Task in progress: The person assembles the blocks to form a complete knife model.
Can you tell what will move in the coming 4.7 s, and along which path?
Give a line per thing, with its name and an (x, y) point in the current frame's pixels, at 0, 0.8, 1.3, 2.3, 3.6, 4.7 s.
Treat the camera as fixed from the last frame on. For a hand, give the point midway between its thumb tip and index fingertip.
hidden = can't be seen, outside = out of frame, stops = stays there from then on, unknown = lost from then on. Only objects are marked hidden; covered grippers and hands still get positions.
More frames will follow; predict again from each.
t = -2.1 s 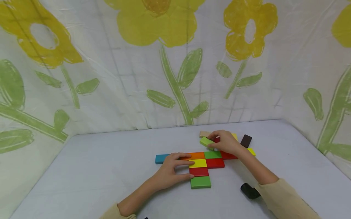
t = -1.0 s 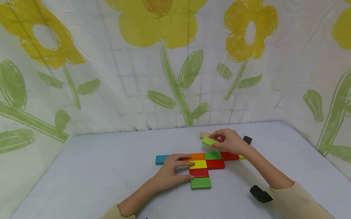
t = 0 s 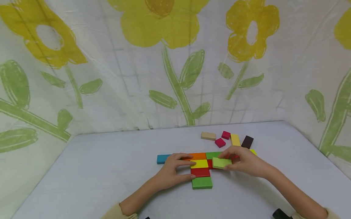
light green block: (222, 163) (219, 170) stops
right hand: (219, 163) (215, 171) (215, 173) (215, 173) (213, 164) (221, 153)

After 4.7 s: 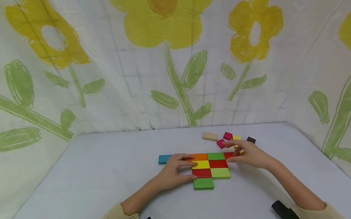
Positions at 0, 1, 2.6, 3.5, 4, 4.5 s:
pale yellow block: (237, 140) (237, 141) (238, 136) (237, 145) (234, 155) (231, 162)
right hand: (223, 154) (233, 141) (236, 136) (233, 146) (229, 155) (228, 163)

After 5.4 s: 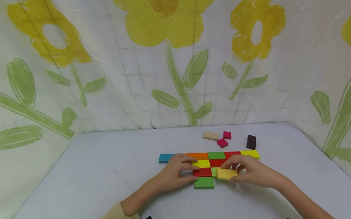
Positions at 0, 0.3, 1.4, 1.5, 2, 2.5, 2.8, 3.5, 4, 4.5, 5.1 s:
pale yellow block: (227, 175) (225, 179) (223, 182) stops
right hand: (222, 174) (220, 178) (218, 182) (218, 182) (219, 182) (220, 180) (221, 177) (232, 154) (235, 141) (239, 138) (246, 142)

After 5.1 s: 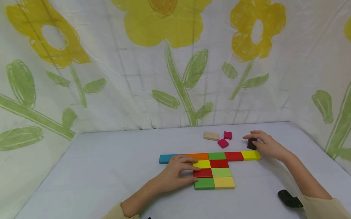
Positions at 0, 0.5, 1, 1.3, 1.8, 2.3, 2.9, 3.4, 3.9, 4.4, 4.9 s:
dark brown block: (252, 144) (254, 144) (257, 143) (257, 143) (258, 143) (253, 139) (245, 148) (241, 157) (238, 161) stops
right hand: (247, 142) (251, 144) (255, 143) (256, 143) (256, 144) (250, 141) (242, 150) (239, 159) (237, 163) (235, 165) (235, 165)

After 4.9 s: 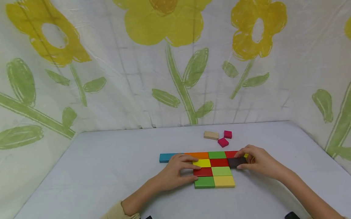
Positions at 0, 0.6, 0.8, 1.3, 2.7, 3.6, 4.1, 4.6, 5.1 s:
right hand: (235, 164) (234, 165) (234, 165) (234, 164) (230, 148) (215, 134) (209, 133) stops

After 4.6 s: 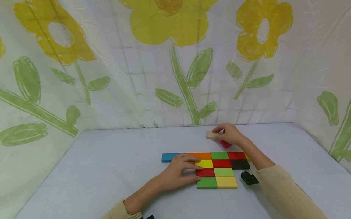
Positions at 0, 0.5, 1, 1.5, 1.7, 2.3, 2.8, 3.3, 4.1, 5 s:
natural wood block: (214, 136) (215, 135) (219, 135) (224, 141) (228, 144) (235, 156) (240, 165) (243, 169) (243, 171) (243, 172)
right hand: (210, 136) (213, 134) (215, 134) (220, 141) (223, 145) (231, 157) (238, 165) (239, 169) (238, 173) (237, 174)

